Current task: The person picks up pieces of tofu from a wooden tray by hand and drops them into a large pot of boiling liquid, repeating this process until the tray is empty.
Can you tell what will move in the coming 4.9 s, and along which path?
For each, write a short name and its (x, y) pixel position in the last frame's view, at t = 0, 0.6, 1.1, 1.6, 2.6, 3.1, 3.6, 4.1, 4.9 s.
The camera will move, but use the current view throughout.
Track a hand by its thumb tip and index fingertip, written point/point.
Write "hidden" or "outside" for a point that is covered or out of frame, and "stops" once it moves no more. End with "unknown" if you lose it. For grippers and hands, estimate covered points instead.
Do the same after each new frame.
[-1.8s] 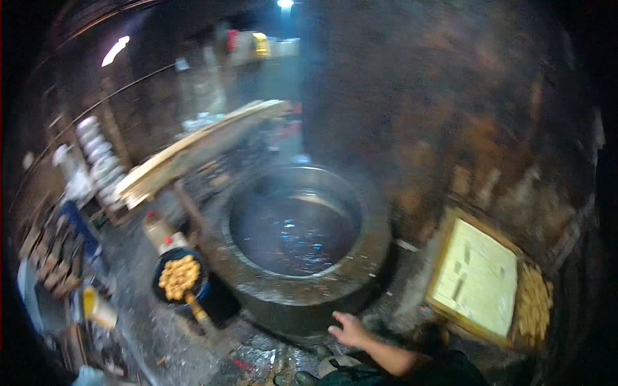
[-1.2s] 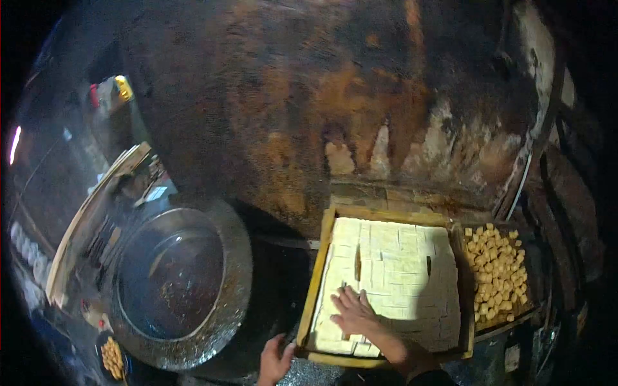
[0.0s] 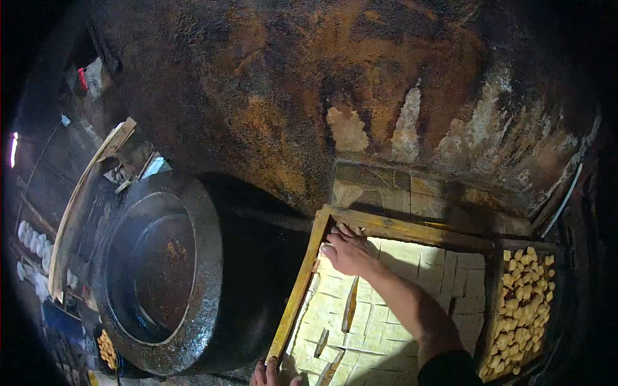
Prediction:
handful of white tofu pieces: (333, 247) (323, 264) (323, 274) (173, 342) hidden hidden hidden hidden hidden
handful of white tofu pieces: hidden hidden hidden hidden hidden (316, 291) (318, 298) (304, 320) (303, 320)
left hand: (299, 380)/(273, 359) (298, 380)/(273, 359) (294, 384)/(270, 361) (211, 365)/(188, 341) (162, 357)/(153, 346) outside outside/(257, 385) outside/(256, 385) outside/(249, 385)
right hand: (323, 243)/(326, 231) (318, 269)/(323, 252) (317, 276)/(316, 258) (209, 314)/(204, 306) (175, 328)/(174, 310) (309, 292)/(315, 273) (307, 298)/(311, 281) (299, 321)/(301, 303) (295, 327)/(300, 308)

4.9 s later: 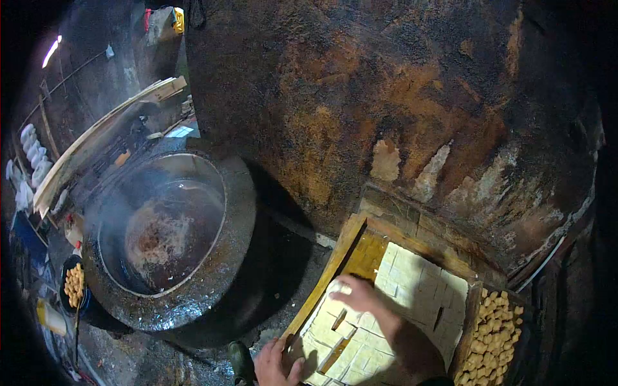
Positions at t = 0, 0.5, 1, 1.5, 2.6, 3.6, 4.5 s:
handful of white tofu pieces: (339, 289) (309, 318) (255, 302) (163, 265) hidden hidden hidden
handful of white tofu pieces: hidden hidden hidden hidden (326, 311) (324, 314) (322, 333)
left hand: (304, 358)/(287, 338) (285, 304)/(307, 299) (237, 298)/(257, 290) (156, 247)/(168, 250) (257, 372)/(253, 354) (251, 373)/(247, 355) (282, 371)/(274, 353)
right hand: (333, 292)/(336, 279) (307, 329)/(321, 295) (240, 306)/(259, 276) (322, 304)/(331, 290) (323, 311)/(331, 300) (321, 318)/(324, 304) (317, 328)/(318, 313)

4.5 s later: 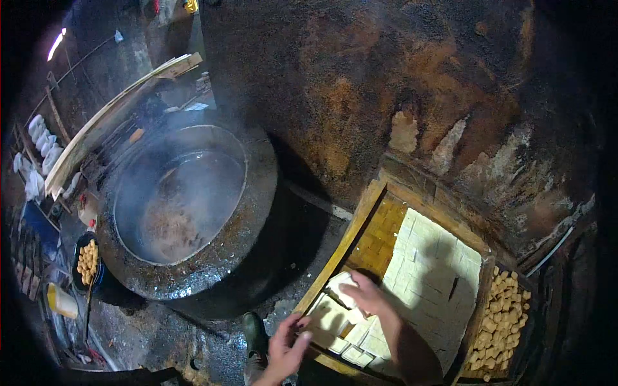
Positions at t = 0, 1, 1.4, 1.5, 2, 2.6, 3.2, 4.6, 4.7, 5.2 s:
handful of white tofu pieces: (345, 292) (346, 323) (332, 323) (326, 321) (275, 291) (179, 236) hidden hidden hidden hidden
handful of white tofu pieces: hidden hidden hidden hidden hidden (317, 304) (304, 319) (341, 320) (334, 322) (336, 322)
left hand: (306, 330)/(298, 311) (325, 307)/(351, 302) (308, 301)/(333, 293) (301, 299)/(327, 290) (246, 271)/(273, 264) (179, 216)/(187, 224) (182, 254)/(182, 243) (271, 316)/(276, 303) (292, 307)/(299, 301) (315, 298)/(334, 299)
right hand: (340, 287)/(341, 273) (354, 311)/(357, 292) (365, 289)/(366, 273) (364, 287)/(366, 271) (336, 286)/(341, 272) (316, 297)/(325, 292) (303, 323)/(311, 308) (350, 304)/(334, 299) (345, 309)/(329, 299) (328, 336)/(353, 305)

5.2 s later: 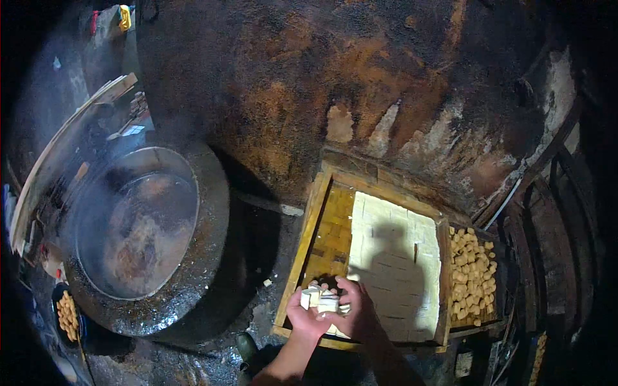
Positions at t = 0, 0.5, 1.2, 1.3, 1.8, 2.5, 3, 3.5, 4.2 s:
handful of white tofu pieces: (323, 301) (324, 303) (243, 305) (237, 305) (206, 301) hidden hidden hidden hidden
left hand: (298, 286)/(315, 282) (305, 295)/(324, 285) (217, 284)/(234, 276) (213, 284)/(232, 278) (187, 283)/(204, 278) (180, 263)/(170, 255) (267, 296)/(266, 291) (268, 286)/(267, 283) (267, 283)/(260, 277)
right hand: (322, 314)/(334, 280) (331, 295)/(341, 278) (293, 321)/(287, 309) (295, 319)/(287, 310) (223, 295)/(227, 278) (315, 331)/(316, 326) (332, 346)/(344, 336) (366, 348)/(376, 338) (332, 326)/(341, 316)

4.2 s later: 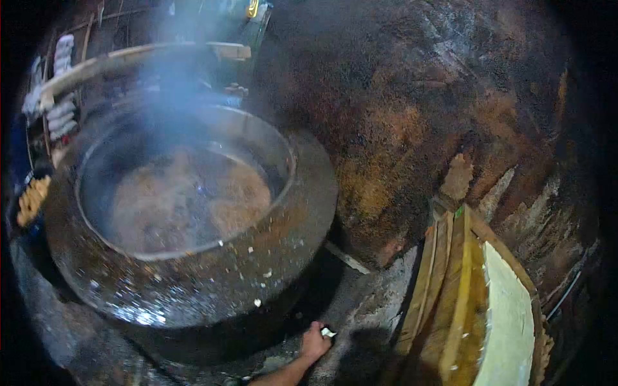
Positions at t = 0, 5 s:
left hand: (325, 334)/(318, 323) (536, 231)/(522, 221)
right hand: outside/(495, 383) (532, 265)/(529, 266)

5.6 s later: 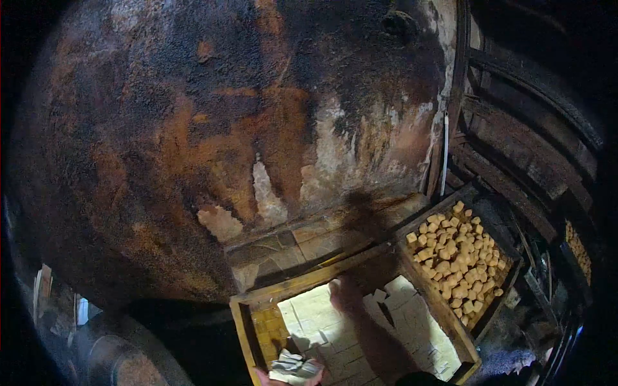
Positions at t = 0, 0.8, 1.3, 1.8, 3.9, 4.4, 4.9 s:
handful of white tofu pieces: hidden (317, 295) (310, 297) (302, 299) hidden (284, 356) (342, 385)
left hand: (258, 359)/(281, 353) outside unknown

